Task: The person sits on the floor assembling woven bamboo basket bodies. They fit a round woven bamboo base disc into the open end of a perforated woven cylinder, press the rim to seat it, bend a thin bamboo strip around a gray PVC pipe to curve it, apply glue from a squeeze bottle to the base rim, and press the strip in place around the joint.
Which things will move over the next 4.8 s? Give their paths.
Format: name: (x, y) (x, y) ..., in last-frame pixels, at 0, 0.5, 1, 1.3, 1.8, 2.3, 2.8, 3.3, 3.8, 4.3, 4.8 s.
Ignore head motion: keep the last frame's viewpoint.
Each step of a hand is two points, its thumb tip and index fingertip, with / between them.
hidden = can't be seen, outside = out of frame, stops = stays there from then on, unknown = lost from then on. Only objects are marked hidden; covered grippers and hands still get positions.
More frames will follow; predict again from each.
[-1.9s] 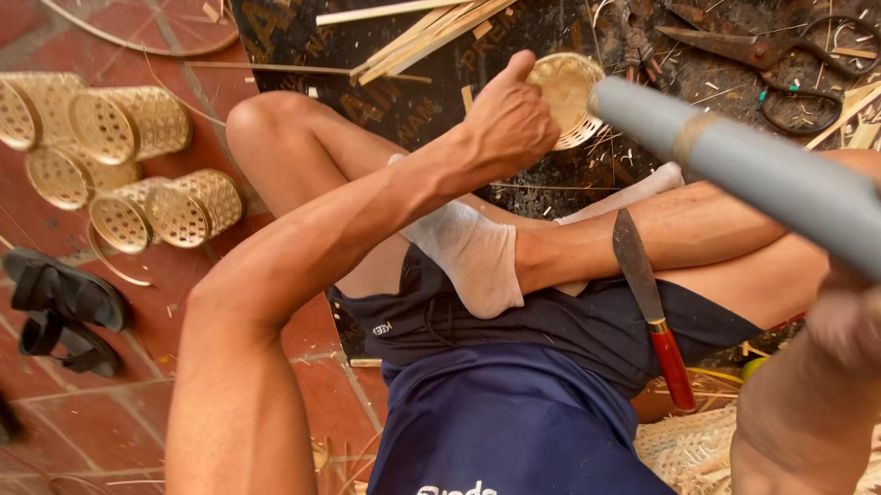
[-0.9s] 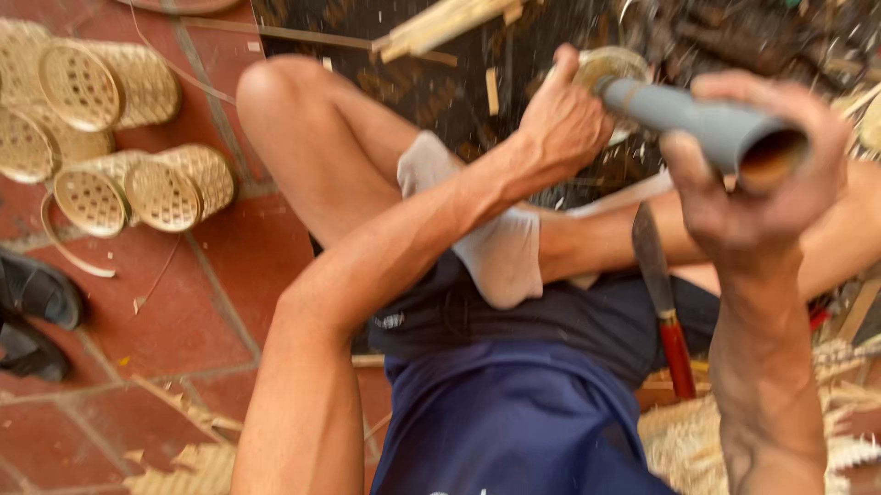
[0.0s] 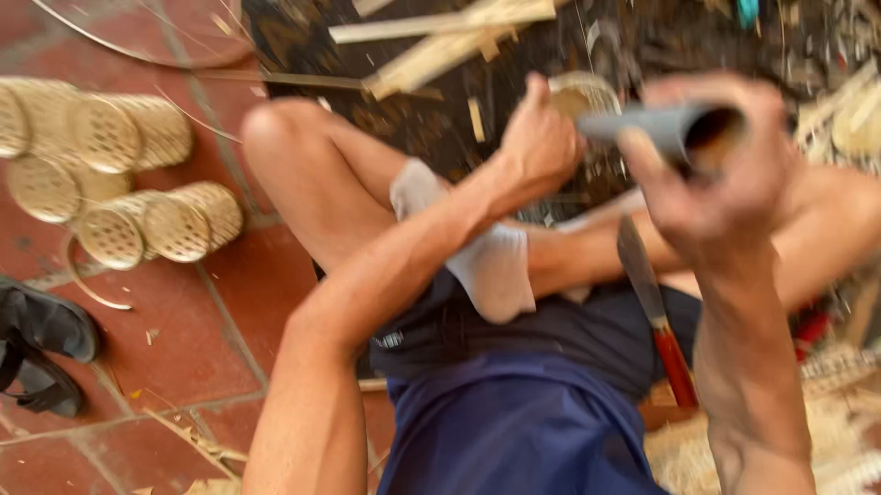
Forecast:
woven bamboo basket: (584, 110) (579, 124) (581, 128) (574, 125) (582, 111) (570, 134) (568, 142) (570, 140) (576, 145) (578, 135) (580, 136)
gray PVC pipe: (658, 132) (648, 123) (674, 110) (655, 136) (669, 130) (773, 157) (724, 208) (660, 171) (661, 154) (652, 134) (652, 133)
left hand: (572, 153)/(552, 160) (569, 153)/(540, 170) (563, 152)/(540, 168) (566, 152)/(543, 167) (574, 155)/(561, 154) (553, 161)/(532, 174) (544, 211)/(547, 118) (551, 197)/(554, 118) (552, 192)/(560, 111) (558, 179)/(559, 100) (562, 175)/(561, 97)
right hand: (630, 117)/(691, 76) (624, 143)/(698, 110) (645, 130)/(718, 83) (621, 147)/(686, 111) (642, 138)/(713, 97) (749, 196)/(839, 166) (693, 239)/(749, 188) (626, 198)/(677, 136) (617, 174)/(668, 119) (615, 156)/(700, 97) (620, 166)/(696, 121)

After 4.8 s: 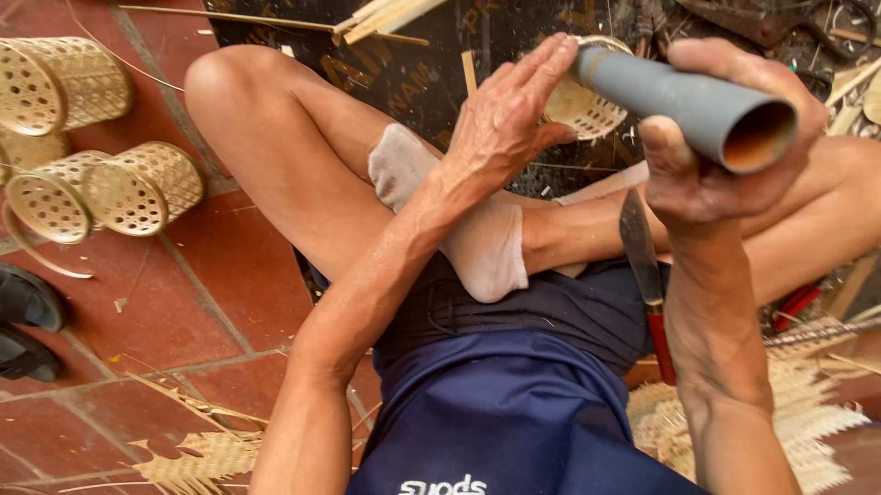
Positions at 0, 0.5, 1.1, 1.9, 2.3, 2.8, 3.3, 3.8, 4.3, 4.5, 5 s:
woven bamboo basket: (588, 89) (589, 83) (590, 89) (588, 91) (590, 87) (594, 84) (591, 91) (592, 91) (709, 218) (667, 175) (628, 202)
gray PVC pipe: (681, 99) (703, 106) (669, 120) (682, 105) (689, 110) (671, 107) (691, 110) (816, 79) outside (813, 75) (813, 75)
green bamboo ring: hidden hidden hidden hidden hidden hidden hidden hidden (702, 231) (661, 191) (631, 201)
left hand: (564, 134)/(569, 40) (563, 134)/(569, 38) (557, 140)/(569, 42) (562, 139)/(569, 43) (562, 135)/(569, 39) (564, 132)/(570, 35) (563, 137)/(574, 40) (558, 76)/(556, 47) (577, 202)/(609, 186) (555, 202)/(589, 190) (583, 289)/(570, 119)
right hand: (637, 138)/(740, 86) (646, 116)/(757, 63) (643, 153)/(730, 87) (632, 126)/(738, 69) (672, 143)/(784, 97) (645, 123)/(718, 85) (658, 126)/(759, 81) (790, 124)/(853, 102) (728, 96)/(755, 80) (715, 103)/(754, 65) (773, 227)/(661, 125)

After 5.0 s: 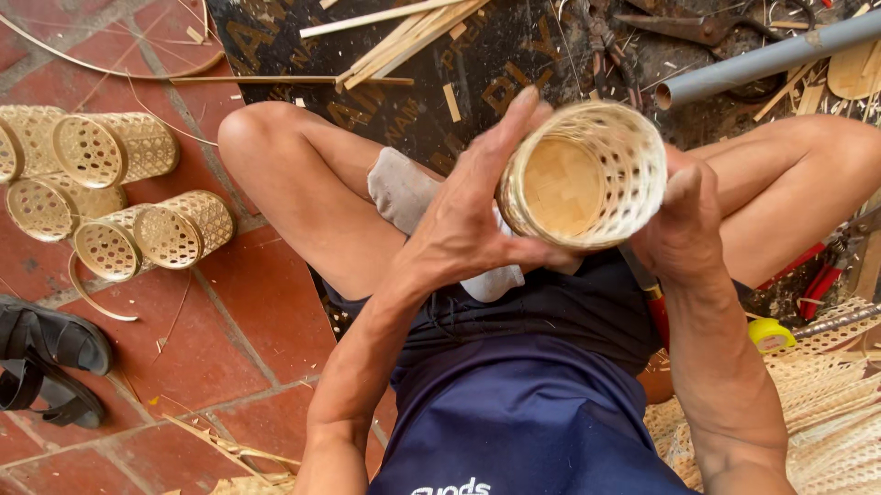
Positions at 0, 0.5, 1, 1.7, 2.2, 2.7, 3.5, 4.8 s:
woven bamboo basket: (584, 176) (550, 149) (566, 164) (476, 169) (418, 142) (474, 73) (546, 91) (597, 178)
green bamboo ring: (586, 175) (535, 87) (507, 112) (472, 143) (405, 111) (458, 45) (559, 111) (626, 179)
left hand: (558, 260)/(516, 108) (470, 141)/(569, 144) (487, 153)/(588, 170) (413, 186)/(497, 149) (374, 178)/(449, 128) (464, 112)/(501, 44) (441, 112)/outside (472, 225)/(557, 53)
right hand: (705, 172)/(611, 114) (620, 162)/(618, 160) (630, 161)/(630, 166) (647, 113)/(647, 106) outside outside (644, 191)/(617, 180) (671, 258)/(624, 190)

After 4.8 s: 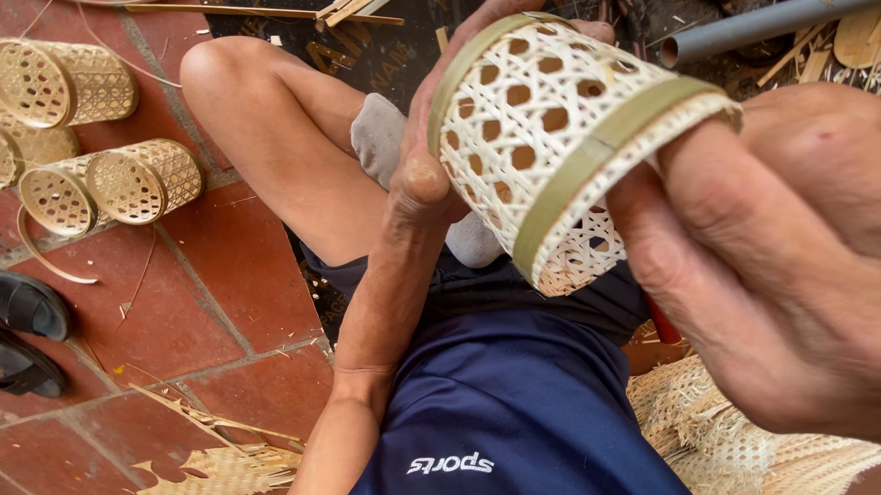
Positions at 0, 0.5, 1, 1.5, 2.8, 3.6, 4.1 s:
woven bamboo basket: (567, 148) (564, 169) (589, 185) (584, 204) (562, 122) (531, 78) (561, 96)
glue squeeze bottle with red cap: hidden hidden (662, 159) (645, 176) (677, 64) (727, 146) (635, 166)
green bamboo ring: (599, 151) (599, 162) (591, 168) (592, 199) (533, 65) hidden hidden
left hand: (423, 197)/(530, 2) (435, 198)/(538, 21) (460, 196)/(560, 98) (475, 214)/(559, 127) (523, 197)/(577, 125) (428, 98)/(571, 93) (452, 119)/(592, 113)
right hand: (642, 241)/(592, 158) (683, 219)/(630, 138) (713, 213)/(668, 141) (714, 242)/(679, 160) (702, 141)/(697, 68) (718, 173)/(726, 114) (633, 203)/(664, 127)

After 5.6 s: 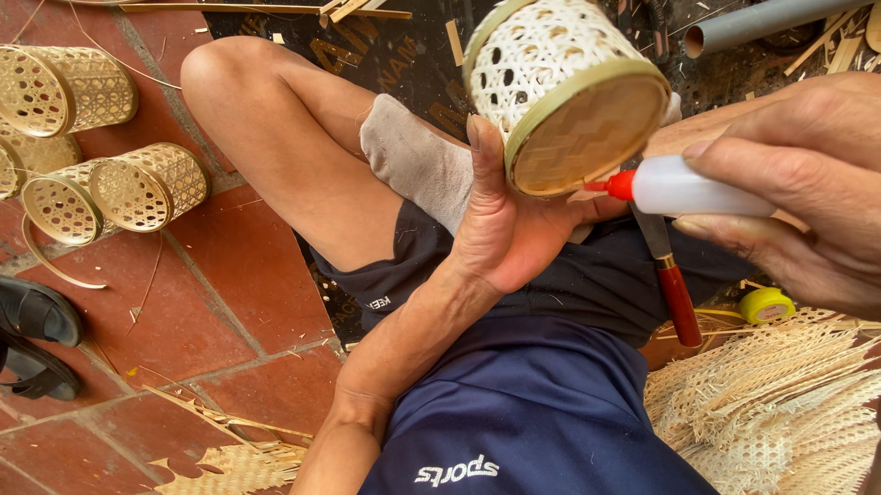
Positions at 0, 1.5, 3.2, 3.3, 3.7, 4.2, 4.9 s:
woven bamboo basket: (567, 94) (582, 124) (581, 37) (581, 37) (548, 48) (562, 17) (581, 87)
glue squeeze bottle with red cap: (688, 187) (707, 130) hidden hidden hidden hidden hidden
green bamboo ring: (496, 28) hidden hidden hidden hidden hidden (586, 135)
left hand: (469, 133)/(589, 105) (486, 131)/(630, 130) (531, 32)/(520, 12) (547, 23)/(535, 6) (519, 47)/(513, 14) (531, 28)/outside (490, 215)/(503, 183)
right hand: (682, 217)/(680, 157) (686, 161)/(754, 103) unknown

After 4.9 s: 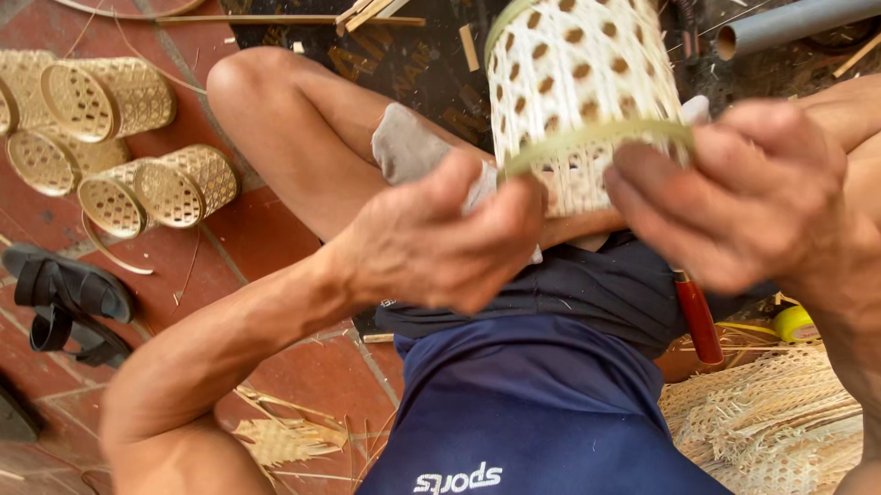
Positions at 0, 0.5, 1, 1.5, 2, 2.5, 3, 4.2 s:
woven bamboo basket: (585, 96) (568, 175) (568, 207) (563, 229) (576, 8) (592, 23) (567, 41) (572, 33)
green bamboo ring: (595, 143) (575, 199) (579, 249) (562, 232) (597, 104) outside hidden hidden
left hand: (494, 221)/(506, 190) (490, 305)/(502, 268) (486, 328)/(493, 293) (524, 319)/(532, 310) (551, 88)/(556, 48) (528, 52)/outside (530, 28)/(520, 11) outside
right hand: (645, 188)/(619, 160) (627, 286)/(610, 250) (609, 299)/(603, 281) (605, 326)/(589, 281) (584, 80)/(589, 68) (644, 53)/(645, 50) outside outside

